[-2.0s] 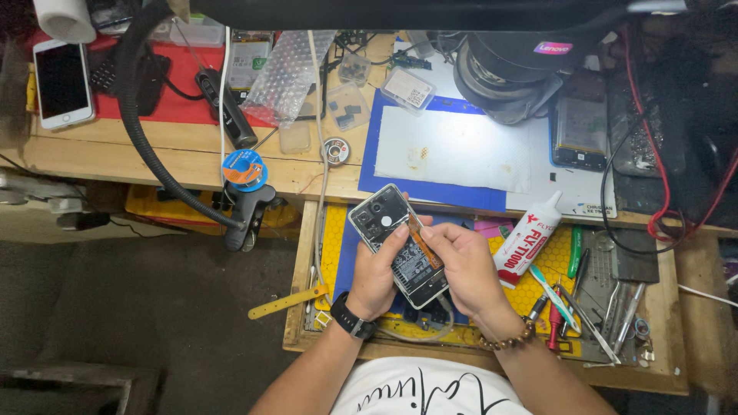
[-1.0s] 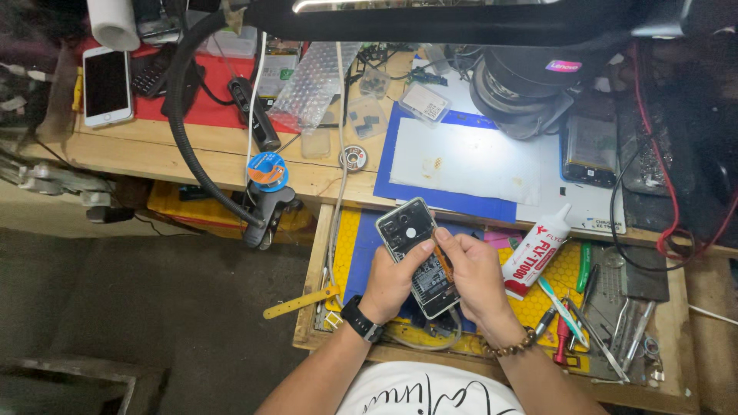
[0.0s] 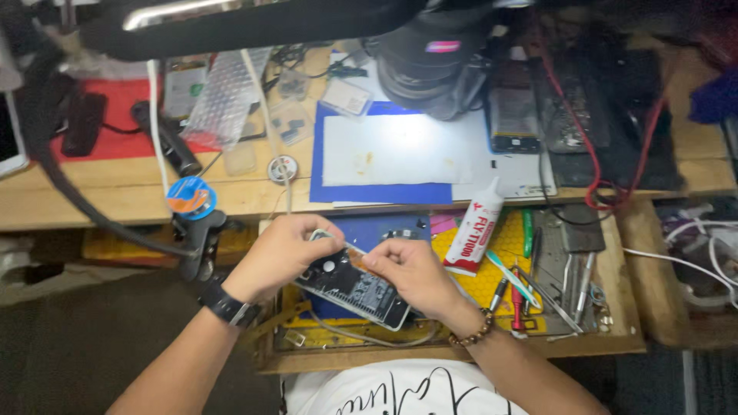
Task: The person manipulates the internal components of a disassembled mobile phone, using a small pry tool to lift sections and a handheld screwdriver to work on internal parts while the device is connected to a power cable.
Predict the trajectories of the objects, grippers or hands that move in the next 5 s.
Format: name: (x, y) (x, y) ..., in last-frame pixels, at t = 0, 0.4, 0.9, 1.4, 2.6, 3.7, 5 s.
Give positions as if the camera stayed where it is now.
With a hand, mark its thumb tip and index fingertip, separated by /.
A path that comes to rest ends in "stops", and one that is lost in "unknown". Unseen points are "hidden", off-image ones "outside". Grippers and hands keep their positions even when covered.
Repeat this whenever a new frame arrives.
white charging cable: (288, 202) (287, 202) (281, 208) (279, 211) (278, 215) stops
left hand: (339, 243)/(342, 243) (339, 252)/(342, 250) (332, 250)/(330, 245) (338, 250)/(328, 243) (338, 260)/(325, 251) (341, 263)/(326, 253) (351, 264)/(330, 248)
right hand: (367, 259)/(366, 267) (362, 261)/(362, 270) (374, 275)/(370, 272) (375, 273)/(368, 269) (369, 279)/(365, 275) stops

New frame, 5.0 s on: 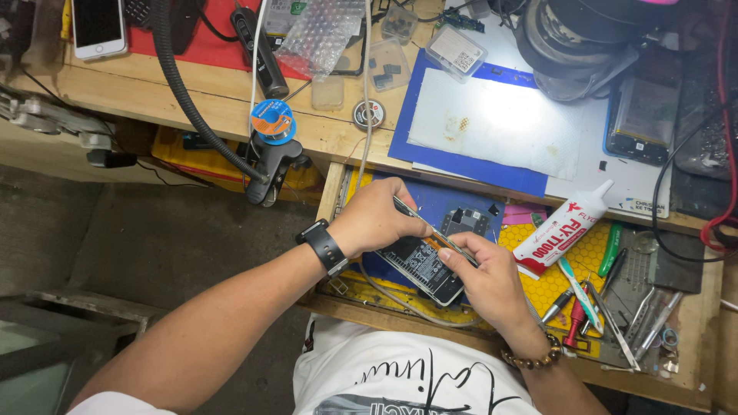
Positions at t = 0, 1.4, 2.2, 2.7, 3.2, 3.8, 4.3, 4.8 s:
opened smartphone with exposed battery: (422, 256) (427, 255) (427, 255) (432, 258) (423, 239) (429, 258) (435, 259) (441, 249)
white charging cable: (362, 167) (361, 171) (360, 176) (366, 155) (355, 230) (362, 171) (362, 177) (360, 219)
left hand: (428, 233)/(407, 212) (426, 236)/(406, 215) (430, 239)/(420, 210) (443, 206)/(436, 204) (269, 257)/(264, 277) (437, 237)/(439, 224) (447, 226)/(437, 218) (462, 232)/(453, 225)
right hand: (442, 253)/(439, 251) (443, 255)/(440, 250) (444, 253)/(439, 249) (451, 252)/(441, 247) (458, 242)/(448, 242) (449, 248)/(440, 245) (455, 246)/(443, 244) (460, 235)/(449, 232)

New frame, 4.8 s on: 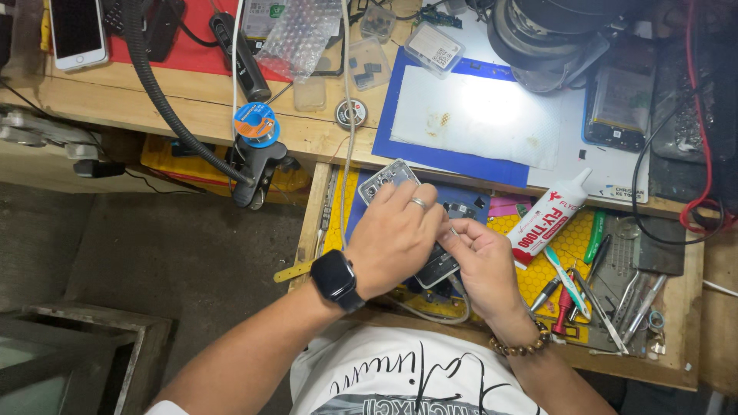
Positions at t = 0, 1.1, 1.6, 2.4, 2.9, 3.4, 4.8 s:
opened smartphone with exposed battery: (424, 246) (435, 184) (434, 192) (441, 184) (476, 188) (476, 189) (481, 204)
white charging cable: (343, 219) (332, 221) (324, 238) (326, 212) (325, 214) (320, 219) (324, 226)
left hand: (443, 228)/(434, 221) (358, 268)/(358, 244) (402, 204)/(427, 201) (429, 182)/(457, 179) (414, 180)/(448, 173) (402, 178)/(447, 174) (459, 208)/(447, 162)
right hand: (443, 231)/(433, 228) (461, 209)/(449, 204) (457, 218)/(448, 209) (462, 210)/(441, 198) (510, 226)/(437, 200) (517, 225)/(436, 204) (535, 206)/(454, 193)

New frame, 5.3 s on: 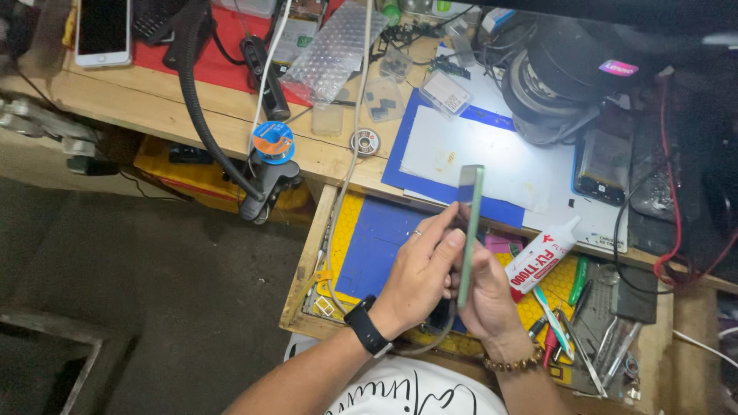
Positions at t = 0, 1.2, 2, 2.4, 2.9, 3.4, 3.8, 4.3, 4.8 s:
opened smartphone with exposed battery: (469, 231) (449, 181) (458, 188) stops
black handheld rotary tool with thin shaft: (265, 78) (265, 78) (265, 78) (250, 60) (233, 42) (159, 252) (262, 365) (435, 319) (456, 335)
white charging cable: (329, 244) (285, 260) (295, 258) stops
left hand: (451, 229)/(451, 200) (358, 330)/(363, 306) (177, 132)/(175, 130) (271, 65)/(242, 83) (244, 51)/(237, 74) (161, 258)/(163, 259) (249, 390)/(250, 368) (398, 303)/(397, 282) (383, 232)/(394, 212)
right hand: (487, 248)/(443, 226) (465, 206)/(468, 194) (482, 251)/(501, 230) (503, 300)/(506, 271) (489, 311)/(499, 293) (468, 327)/(472, 307) (401, 381)/(388, 348) (426, 306)/(406, 287) (444, 336)/(427, 307)

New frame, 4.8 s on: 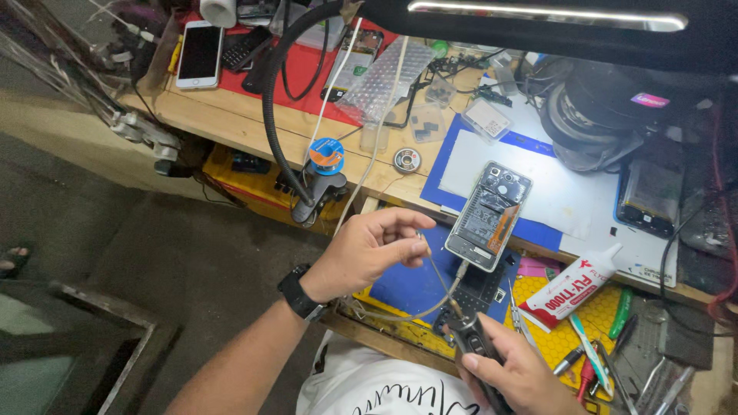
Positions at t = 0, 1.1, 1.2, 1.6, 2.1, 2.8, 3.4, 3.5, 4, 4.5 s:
black handheld rotary tool with thin shaft: (481, 361) outside outside outside (530, 394) outside (577, 410) (583, 409) (615, 401) (528, 372)
left hand: (418, 244)/(430, 229) (389, 355)/(388, 351) (388, 372)/(389, 361) (393, 366)/(390, 357) (419, 327)/(416, 319) outside outside outside (322, 334)/(330, 318) (319, 293)/(320, 291)
right hand: (469, 361)/(454, 332) outside/(537, 397) outside/(517, 404) outside/(519, 407) (534, 411)/(522, 361) outside/(565, 395) (600, 414)/(584, 385) (600, 414)/(586, 383) (609, 405)/(611, 368) (536, 354)/(493, 349)

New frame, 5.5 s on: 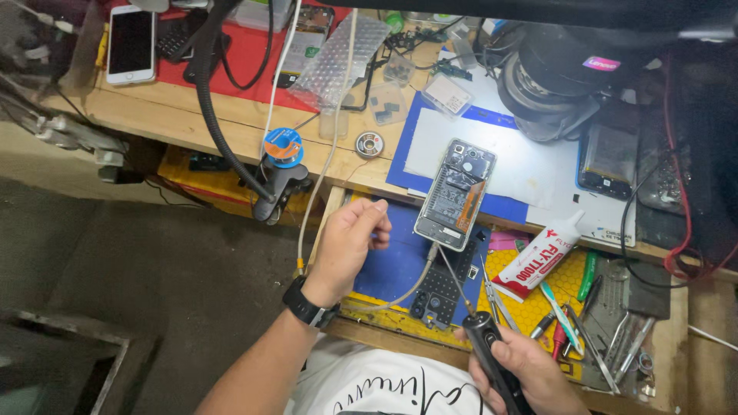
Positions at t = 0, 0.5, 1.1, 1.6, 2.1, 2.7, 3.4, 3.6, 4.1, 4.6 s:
opened smartphone with exposed battery: (455, 195) (451, 198) (423, 208) (418, 218) stops
black handheld rotary tool with thin shaft: (496, 362) (483, 333) (485, 332) (470, 304) (460, 335) (462, 323) (469, 337) (463, 336) (459, 338) (460, 351)
white charging cable: (300, 261) (295, 269) (289, 261) (274, 265) stops
left hand: (388, 209)/(392, 215) (432, 224)/(446, 214) (379, 206)/(418, 195) (376, 215)/(418, 214) (384, 210)/(432, 220) (373, 209)/(428, 223) (373, 208)/(426, 219) (373, 209)/(425, 218) (381, 216)/(428, 222) (379, 213)/(429, 221)
right hand: (502, 342)/(466, 341) (497, 307)/(454, 300) (499, 319)/(461, 303) (499, 269)/(449, 271) (461, 304)/(436, 301) (469, 340)/(437, 290) (468, 353)/(440, 320) (464, 351)/(441, 309) (461, 327)/(443, 308) (455, 332)/(436, 314)

